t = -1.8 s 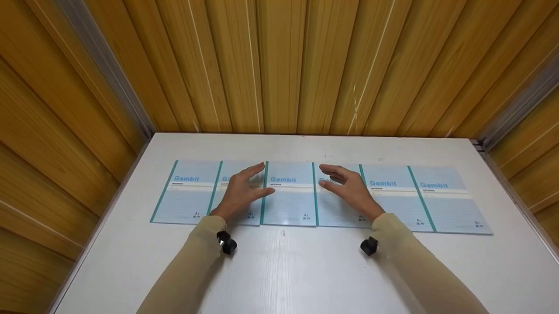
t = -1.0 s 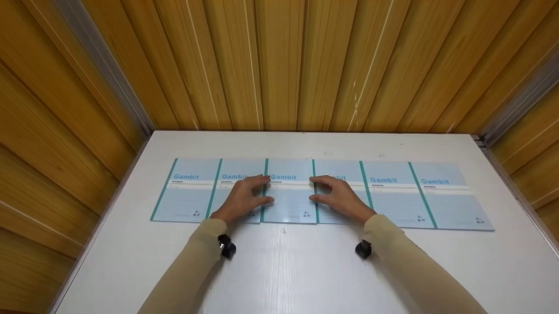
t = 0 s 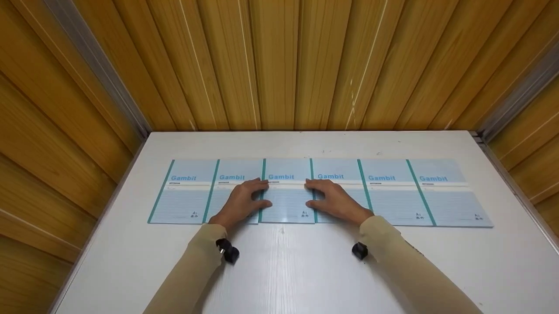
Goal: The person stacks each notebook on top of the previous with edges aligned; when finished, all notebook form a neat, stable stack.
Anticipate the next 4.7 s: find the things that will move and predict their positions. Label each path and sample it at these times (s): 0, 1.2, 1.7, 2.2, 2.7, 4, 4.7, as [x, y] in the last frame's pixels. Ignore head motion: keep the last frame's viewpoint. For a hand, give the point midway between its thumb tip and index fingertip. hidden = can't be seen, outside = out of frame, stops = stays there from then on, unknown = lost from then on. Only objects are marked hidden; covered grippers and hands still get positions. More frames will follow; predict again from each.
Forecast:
light blue Gambit notebook: [286, 190] [287, 197] [286, 202] stops
left hand: [275, 197] [275, 205] [275, 210] [275, 215] [266, 222] [265, 236] [268, 229]
right hand: [310, 197] [310, 205] [311, 211] [310, 213] [317, 224] [321, 237] [322, 234]

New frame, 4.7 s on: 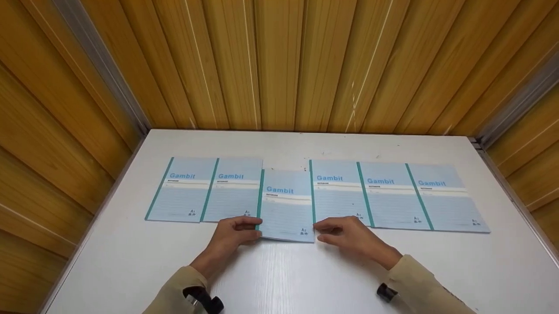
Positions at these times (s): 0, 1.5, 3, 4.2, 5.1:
light blue Gambit notebook: [286, 204] [296, 190] [338, 188] stops
left hand: [266, 229] [275, 218] [321, 216] stops
right hand: [320, 236] [328, 212] [370, 209] [371, 216] [371, 218]

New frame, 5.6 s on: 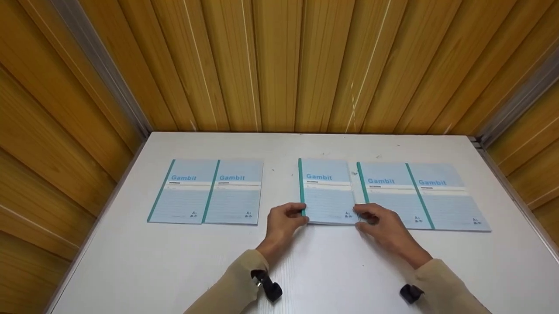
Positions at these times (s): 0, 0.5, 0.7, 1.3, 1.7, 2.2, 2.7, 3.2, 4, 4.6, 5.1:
light blue Gambit notebook: [327, 190] [328, 190] [328, 191] [323, 188] [314, 184] stops
left hand: [313, 216] [310, 219] [310, 219] [307, 217] [297, 211] [294, 207] [294, 207] [295, 208] [240, 199] [220, 208] [217, 212]
right hand: [361, 220] [360, 220] [359, 220] [355, 217] [344, 211] [341, 207] [342, 207] [342, 206] [296, 199] [266, 210] [262, 216]

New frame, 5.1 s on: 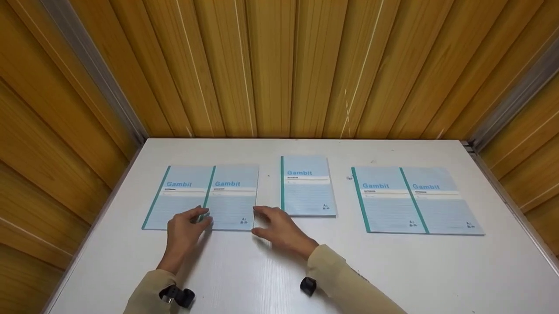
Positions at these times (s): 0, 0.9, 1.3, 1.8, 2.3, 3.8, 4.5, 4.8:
light blue Gambit notebook: [230, 197] [234, 197] [237, 196] [240, 193] [240, 191] [258, 184] [284, 179] [290, 178]
left hand: [213, 218] [217, 221] [218, 222] [216, 215] [217, 210] [236, 209] [262, 204] [270, 203]
right hand: [257, 222] [261, 222] [263, 223] [267, 222] [270, 215] [290, 202] [315, 197] [322, 198]

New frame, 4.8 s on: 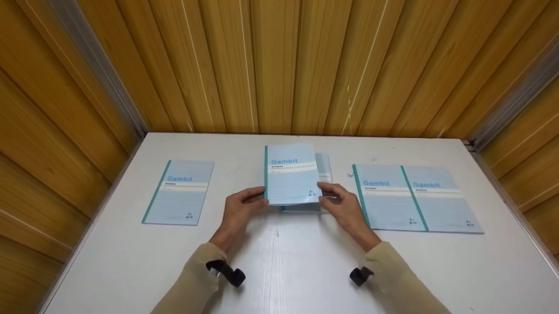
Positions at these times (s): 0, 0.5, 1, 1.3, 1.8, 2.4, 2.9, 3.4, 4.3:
light blue Gambit notebook: [292, 174] [302, 175] [309, 178] stops
left hand: [271, 199] [282, 198] [289, 201] [290, 203] [290, 204] [288, 207] [288, 207] stops
right hand: [323, 195] [333, 196] [339, 198] [339, 201] [338, 206] [338, 208] [338, 209] [338, 209] [336, 200]

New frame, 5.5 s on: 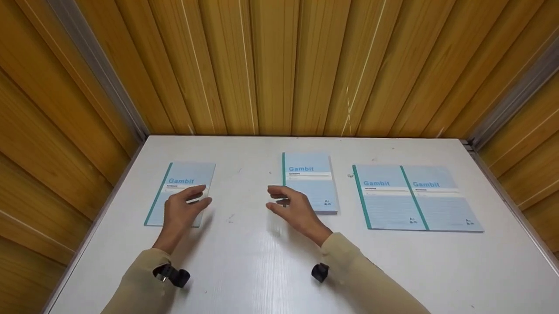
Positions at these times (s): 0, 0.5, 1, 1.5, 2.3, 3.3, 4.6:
light blue Gambit notebook: [181, 193] [181, 193] [181, 193] [181, 193] [183, 193] [186, 193] [209, 189]
left hand: [212, 196] [177, 202] [155, 209] [152, 220] [155, 221] [158, 215] [188, 221]
right hand: [271, 200] [252, 208] [232, 214] [214, 220] [207, 224] [219, 210] [239, 206]

